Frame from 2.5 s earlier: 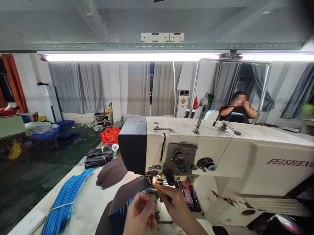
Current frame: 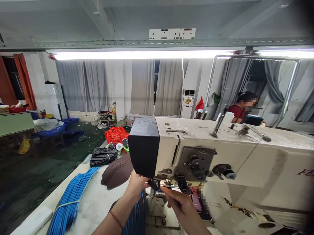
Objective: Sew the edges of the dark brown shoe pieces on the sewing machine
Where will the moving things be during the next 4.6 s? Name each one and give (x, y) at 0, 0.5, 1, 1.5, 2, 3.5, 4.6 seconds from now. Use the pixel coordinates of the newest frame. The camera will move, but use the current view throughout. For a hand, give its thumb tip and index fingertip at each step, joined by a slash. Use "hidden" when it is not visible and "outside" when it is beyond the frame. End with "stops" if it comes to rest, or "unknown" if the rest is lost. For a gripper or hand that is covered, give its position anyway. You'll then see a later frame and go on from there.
dark brown shoe piece: (151, 183) (151, 182) (121, 170) (120, 174) stops
dark brown shoe piece: hidden hidden hidden (110, 227) (122, 219) (146, 207) (154, 202)
left hand: (154, 175)/(150, 165) (153, 170)/(150, 162) (127, 169)/(125, 166) outside/(110, 202) (126, 204)/(124, 203) (146, 227)/(149, 203) (159, 208)/(155, 193)

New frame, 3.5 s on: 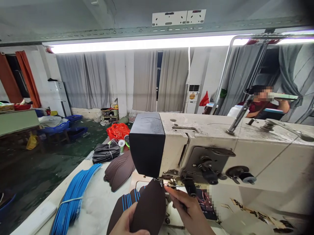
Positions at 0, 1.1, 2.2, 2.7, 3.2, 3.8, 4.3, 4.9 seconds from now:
dark brown shoe piece: (150, 209) (159, 204) (135, 208) (158, 213) (162, 210) (155, 205) (157, 195) (159, 188)
left hand: (150, 231)/(152, 203) (164, 210)/(158, 194) (161, 195)/(162, 203) (156, 215)/(157, 198) (159, 216)/(155, 192) (156, 206)/(153, 186) (161, 192)/(152, 177) (159, 178)/(156, 178)

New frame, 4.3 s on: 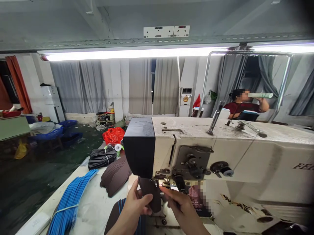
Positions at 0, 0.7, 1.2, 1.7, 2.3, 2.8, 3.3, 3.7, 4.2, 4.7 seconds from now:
dark brown shoe piece: (150, 192) (152, 187) (153, 188) (116, 174) stops
dark brown shoe piece: hidden hidden hidden hidden (114, 222) (132, 221) (147, 211) (146, 212) (147, 211) (147, 204)
left hand: (155, 192)/(147, 179) (154, 179)/(151, 179) (155, 179)/(153, 179) (126, 170)/(125, 169) (121, 231)/(111, 200) (140, 200)/(140, 195) (154, 191)/(151, 185) (152, 221)/(150, 197) (154, 216)/(149, 192) (154, 191)/(149, 179)

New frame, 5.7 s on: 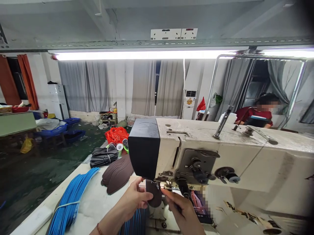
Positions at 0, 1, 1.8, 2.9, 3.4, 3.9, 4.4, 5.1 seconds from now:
dark brown shoe piece: (153, 192) hidden (154, 210) (152, 196) (153, 187) (152, 186) (136, 181) (121, 177)

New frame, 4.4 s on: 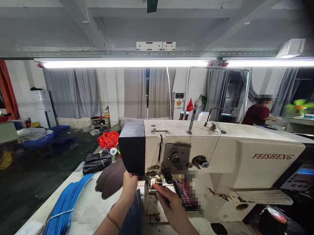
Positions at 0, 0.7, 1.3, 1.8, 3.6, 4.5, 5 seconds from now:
dark brown shoe piece: (130, 180) (115, 179) stops
dark brown shoe piece: hidden (112, 224) outside outside (138, 206) (141, 196) (144, 196)

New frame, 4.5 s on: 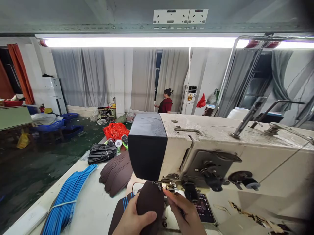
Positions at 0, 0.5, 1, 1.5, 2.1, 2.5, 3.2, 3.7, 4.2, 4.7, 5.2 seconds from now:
dark brown shoe piece: (150, 206) (154, 205) (158, 208) (154, 191) (150, 205) (147, 217) (156, 213) (150, 210) (153, 203) (155, 189) (153, 186)
left hand: (157, 212)/(156, 194) (160, 197)/(154, 184) (161, 204)/(155, 189) (156, 191)/(150, 181) unknown

